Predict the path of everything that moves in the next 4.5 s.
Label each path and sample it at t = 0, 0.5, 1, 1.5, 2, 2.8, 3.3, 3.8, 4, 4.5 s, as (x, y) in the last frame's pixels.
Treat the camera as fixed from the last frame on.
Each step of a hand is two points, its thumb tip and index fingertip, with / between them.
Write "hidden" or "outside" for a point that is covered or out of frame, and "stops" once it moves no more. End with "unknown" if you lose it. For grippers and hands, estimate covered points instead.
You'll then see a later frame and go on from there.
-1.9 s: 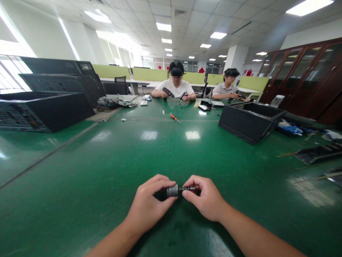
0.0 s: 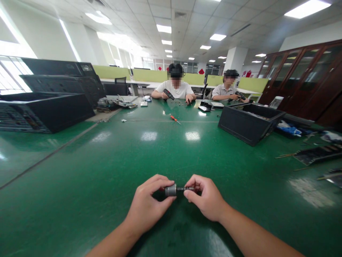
left hand: (173, 192)/(175, 186) (172, 192)/(175, 185) (172, 194)/(174, 186) (169, 195)/(172, 187) (170, 191)/(172, 185) (170, 193)/(172, 186) (168, 192)/(171, 186) (167, 192)/(170, 185) (167, 191)/(170, 183) (166, 191)/(169, 182)

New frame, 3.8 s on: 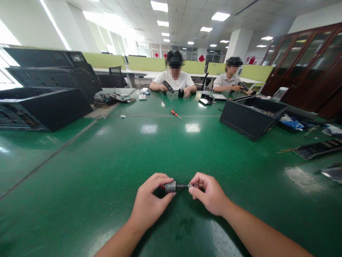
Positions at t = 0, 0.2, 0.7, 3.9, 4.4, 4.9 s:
right hand: (189, 190)/(191, 189) (189, 190)/(191, 189) (189, 189)/(192, 188) (191, 198)/(183, 194) (190, 199)/(182, 195) (190, 198)/(185, 180)

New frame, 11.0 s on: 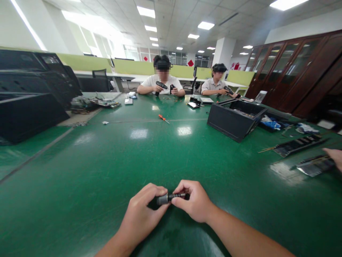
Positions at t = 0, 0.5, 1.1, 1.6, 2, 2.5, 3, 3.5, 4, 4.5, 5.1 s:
right hand: (173, 202)/(176, 199) (173, 202)/(176, 199) (173, 201)/(176, 199) (173, 200)/(176, 198) (174, 200)/(177, 198) (174, 199)/(177, 197) (174, 198)/(177, 196) (175, 198)/(178, 196) (175, 197)/(178, 196) stops

